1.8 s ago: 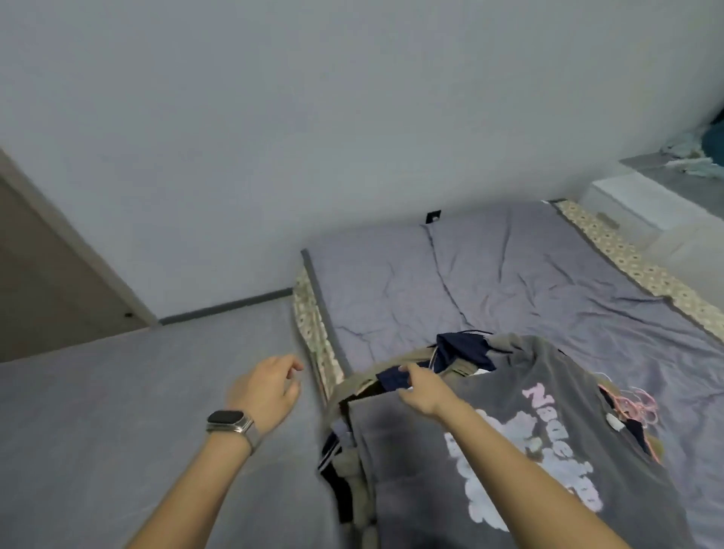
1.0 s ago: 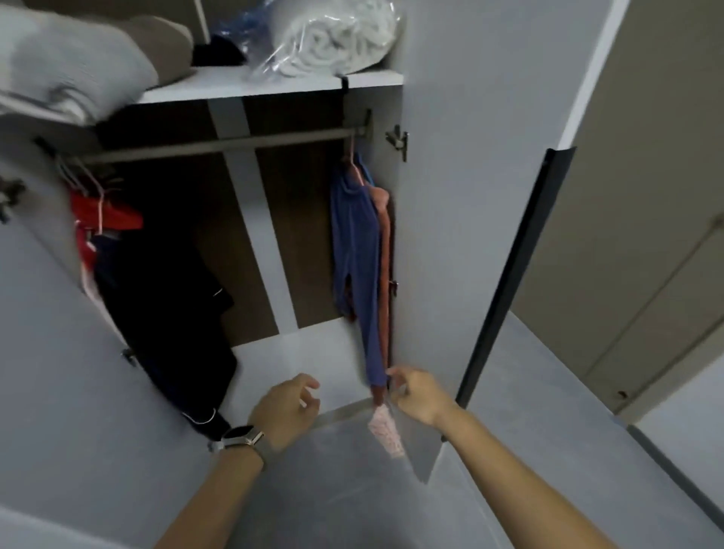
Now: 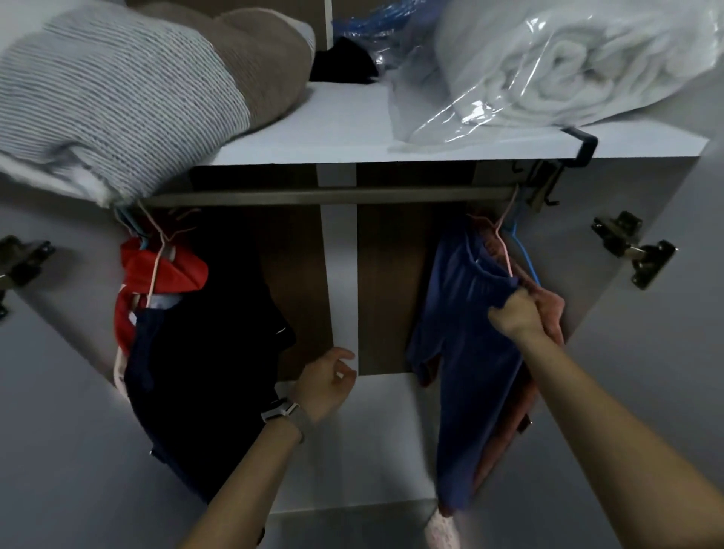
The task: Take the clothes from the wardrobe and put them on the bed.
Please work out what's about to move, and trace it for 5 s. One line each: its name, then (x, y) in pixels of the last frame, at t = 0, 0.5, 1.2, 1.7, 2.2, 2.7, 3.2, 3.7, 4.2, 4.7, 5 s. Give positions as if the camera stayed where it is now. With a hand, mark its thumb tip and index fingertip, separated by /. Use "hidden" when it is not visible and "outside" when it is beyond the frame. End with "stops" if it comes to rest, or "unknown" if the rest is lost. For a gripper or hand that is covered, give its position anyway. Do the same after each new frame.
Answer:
blue pants on pink hanger: (473, 345) (439, 347) (375, 358) (362, 386) (343, 411) (381, 394) (422, 438) outside outside hidden hidden
dark navy velvet top on hanger: (204, 374) (204, 374) (239, 386) (284, 371) (318, 403) (367, 457) (377, 492) outside outside outside outside
left hand: (352, 369)/(353, 354) (280, 328)/(287, 318) (202, 305)/(194, 309) (264, 331)/(258, 326) (302, 367)/(300, 359) (312, 330)/(295, 293) (390, 351)/(387, 316) (589, 539)/(587, 487) outside unknown
right hand: (488, 310)/(516, 298) (436, 254)/(429, 260) (361, 291)/(359, 307) (316, 308)/(315, 289) (285, 321)/(289, 324) (320, 374)/(345, 379) (435, 430)/(439, 465) outside unknown

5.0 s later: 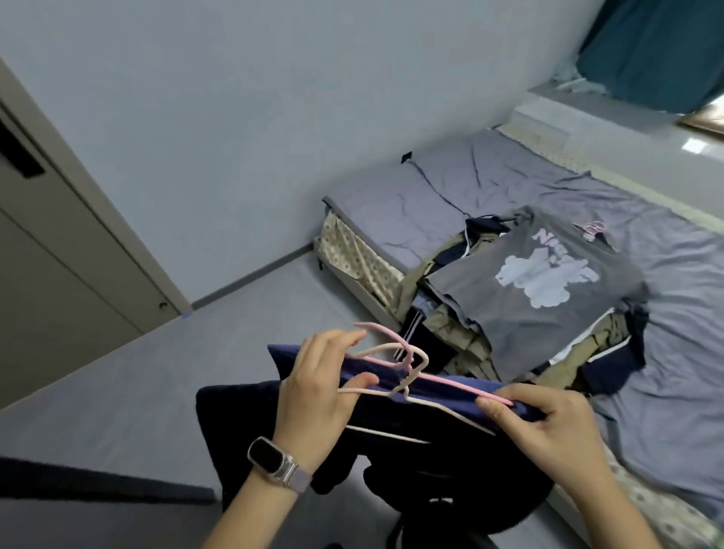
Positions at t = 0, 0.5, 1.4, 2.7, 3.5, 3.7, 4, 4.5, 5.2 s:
blue pants on pink hanger: (436, 394) (470, 358) (502, 284) (570, 273) (471, 290) (443, 294) (443, 294) (443, 294) hidden
dark navy velvet top on hanger: (390, 458) (503, 363) (491, 228) (566, 196) (628, 170) (595, 212) (549, 239) (549, 239) hidden
left hand: (372, 373)/(364, 335) (479, 295)/(481, 254) (507, 172)/(479, 181) (581, 151)/(562, 142) (614, 113)/(605, 106) (559, 147)/(556, 148) (512, 175)/(513, 174) (407, 255)/(403, 252) outside
right hand: (483, 401)/(484, 404) (582, 291)/(563, 314) (552, 192)/(550, 216) (639, 213)/(646, 204) (686, 152)/(680, 142) (680, 156)/(679, 160) (579, 201)/(585, 200) (448, 224)/(443, 226) outside

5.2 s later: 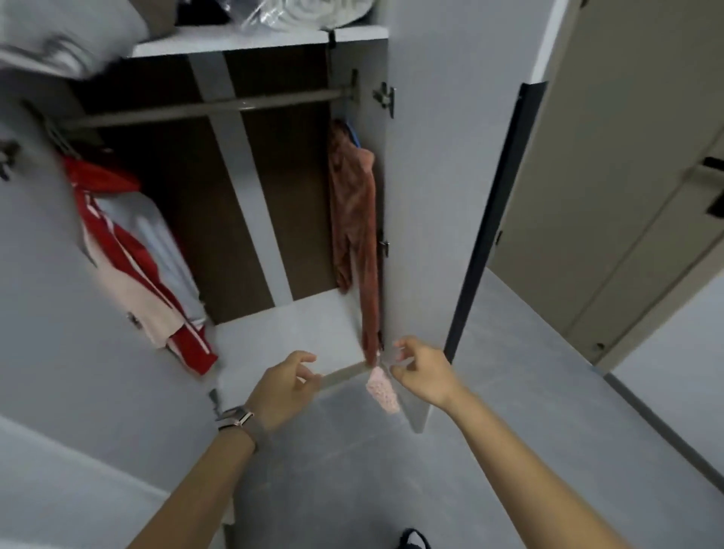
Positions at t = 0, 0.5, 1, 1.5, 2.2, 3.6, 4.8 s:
rust velvet pants on blue hanger: (355, 226) (355, 226) (355, 226) (355, 216) (283, 247) (279, 262) (347, 273)
red and white jacket on hanger: (141, 260) (141, 260) (141, 260) (141, 260) (147, 261) (256, 272) (324, 292)
left hand: (319, 374)/(316, 356) (281, 273)/(277, 265) (244, 211)/(244, 205) (234, 193)/(233, 188) (85, 182)/(70, 180) (229, 191)/(221, 172) (278, 193)/(278, 189)
right hand: (394, 370)/(393, 348) (356, 263)/(346, 255) (317, 187)/(312, 178) (328, 137)/(332, 142) (233, 174)/(233, 181) (226, 167)/(232, 178) (285, 208)/(296, 209)

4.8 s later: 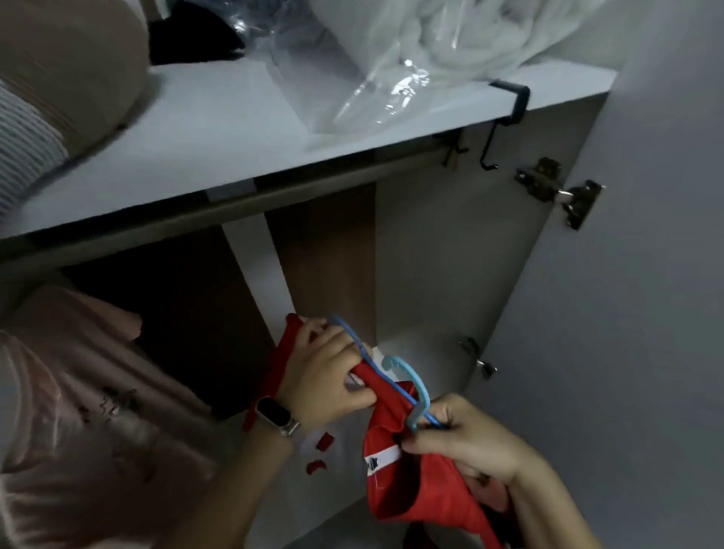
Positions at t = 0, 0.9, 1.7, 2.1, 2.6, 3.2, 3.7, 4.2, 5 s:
red and white jacket on hanger: (413, 464) outside hidden hidden hidden hidden hidden hidden hidden

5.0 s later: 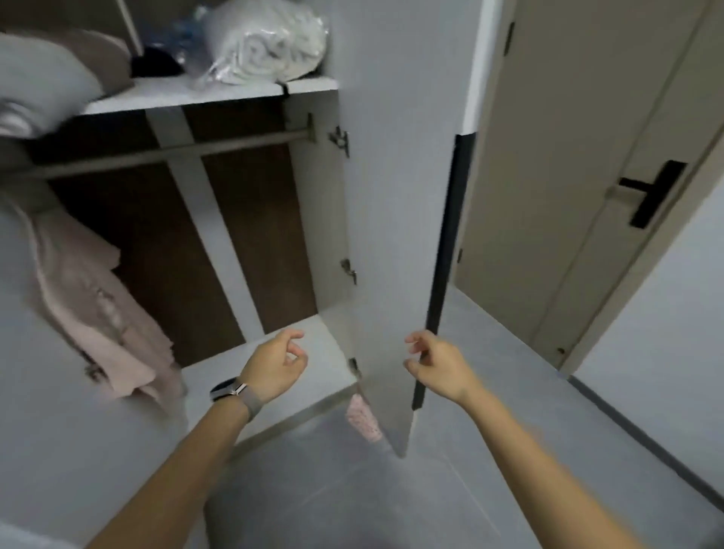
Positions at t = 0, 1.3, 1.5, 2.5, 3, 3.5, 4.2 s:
pink T-shirt on white hanger: (100, 311) (77, 264) (65, 244) (208, 266) (319, 328) (506, 509) outside
left hand: (304, 351)/(304, 334) (56, 246)/(62, 253) (52, 227)/(62, 239) (195, 235)/(199, 239) (271, 276)/(274, 289) (528, 384)/(509, 396) outside
right hand: (405, 363)/(406, 344) (179, 252)/(168, 245) (172, 248)/(160, 242) (277, 239)/(279, 252) (397, 320)/(400, 342) outside unknown

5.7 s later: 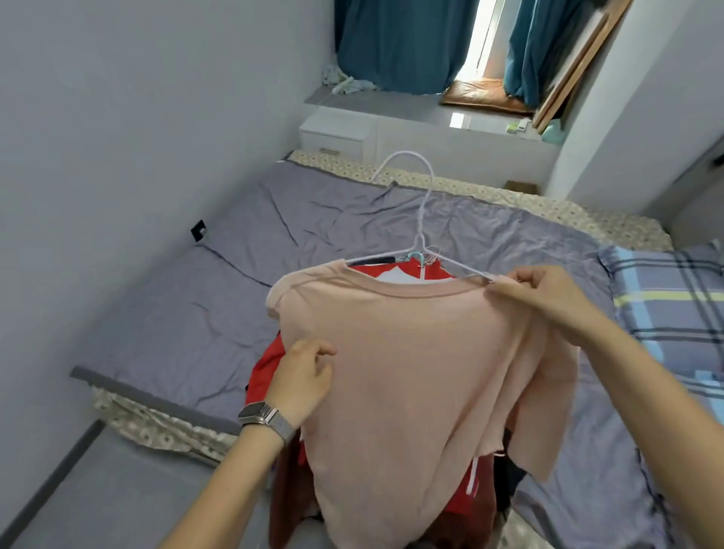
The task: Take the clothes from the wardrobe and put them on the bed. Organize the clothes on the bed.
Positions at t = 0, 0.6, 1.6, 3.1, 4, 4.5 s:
pink T-shirt on white hanger: (407, 391) (411, 373) (411, 373) (416, 370) (522, 438) outside
left hand: (323, 362)/(335, 353) (358, 349)/(369, 339) (353, 392)/(368, 390) (412, 364)/(418, 354) (509, 362)/(506, 381) outside/(697, 506)
right hand: (484, 286)/(492, 298) (440, 338)/(433, 319) (486, 441)/(474, 429) (463, 304)/(473, 299) (638, 386)/(646, 401) outside

